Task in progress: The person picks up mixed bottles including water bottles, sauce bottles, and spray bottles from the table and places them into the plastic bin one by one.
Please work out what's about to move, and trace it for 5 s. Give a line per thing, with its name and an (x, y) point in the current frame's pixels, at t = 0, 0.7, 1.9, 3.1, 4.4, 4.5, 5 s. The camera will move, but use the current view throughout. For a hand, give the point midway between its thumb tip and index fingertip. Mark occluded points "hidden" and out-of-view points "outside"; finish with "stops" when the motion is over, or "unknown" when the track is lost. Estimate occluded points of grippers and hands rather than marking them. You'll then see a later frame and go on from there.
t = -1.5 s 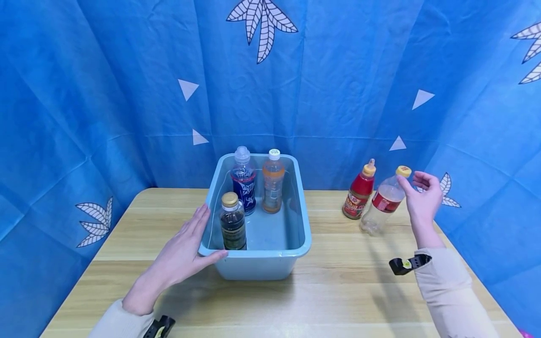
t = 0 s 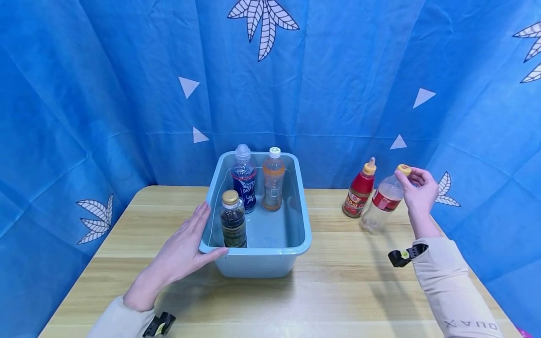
clear plastic bottle with red label and yellow cap: (385, 200) (383, 203) (361, 200) (338, 173) (313, 146) (311, 146) (296, 149)
right hand: (401, 169) (398, 170) (374, 164) (346, 131) (319, 93) (316, 93) (299, 97)

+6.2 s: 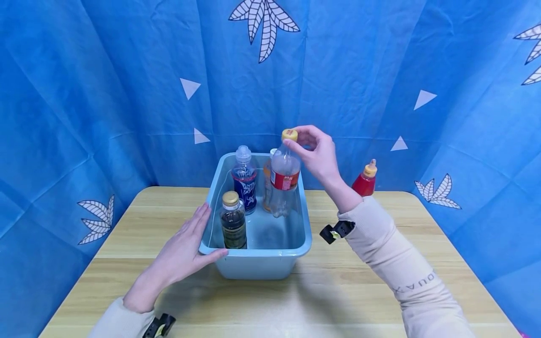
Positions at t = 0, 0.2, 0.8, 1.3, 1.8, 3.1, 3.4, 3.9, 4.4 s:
clear plastic bottle with red label and yellow cap: (284, 177) (283, 183) (279, 194) (275, 199) stops
right hand: (285, 136) (284, 144) (278, 160) (273, 165) (271, 169) (275, 167) (280, 168) (295, 171) (310, 176)

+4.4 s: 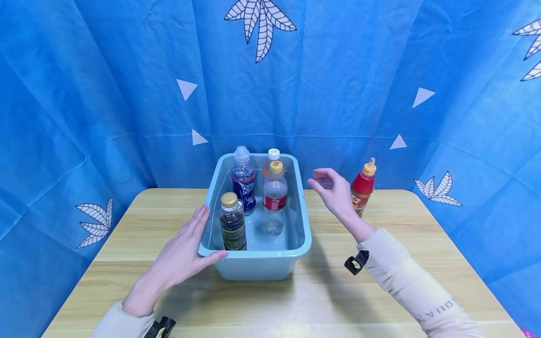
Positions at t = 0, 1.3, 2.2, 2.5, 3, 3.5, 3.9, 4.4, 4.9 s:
red ketchup squeeze bottle: (361, 191) (361, 191) (361, 191) (361, 191) (358, 193) (358, 193) (358, 193) (356, 193) (347, 195)
right hand: (308, 176) (350, 176) (369, 170) (369, 169) (366, 168) (366, 167) (368, 169) (366, 165) (360, 165)

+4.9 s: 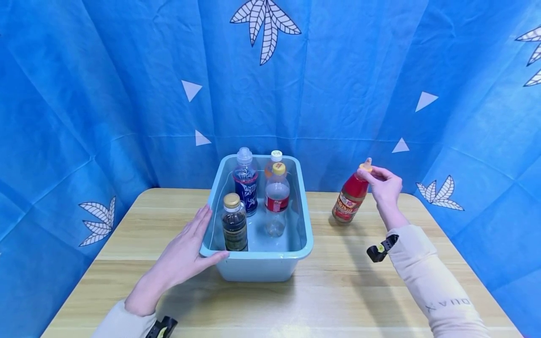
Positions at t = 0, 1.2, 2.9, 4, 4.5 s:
red ketchup squeeze bottle: (351, 197) (339, 190) (321, 191) (288, 203) (281, 213)
right hand: (362, 167) (351, 155) (333, 141) (295, 156) (286, 171)

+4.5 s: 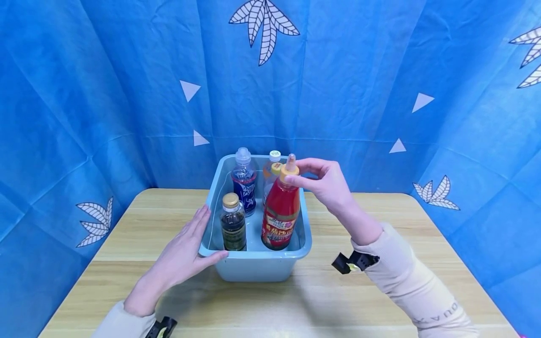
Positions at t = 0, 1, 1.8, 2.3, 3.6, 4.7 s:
red ketchup squeeze bottle: (281, 212) (274, 227) (272, 230) (271, 230) (272, 234) hidden
right hand: (285, 171) (276, 193) (270, 201) (270, 203) (268, 210) unknown

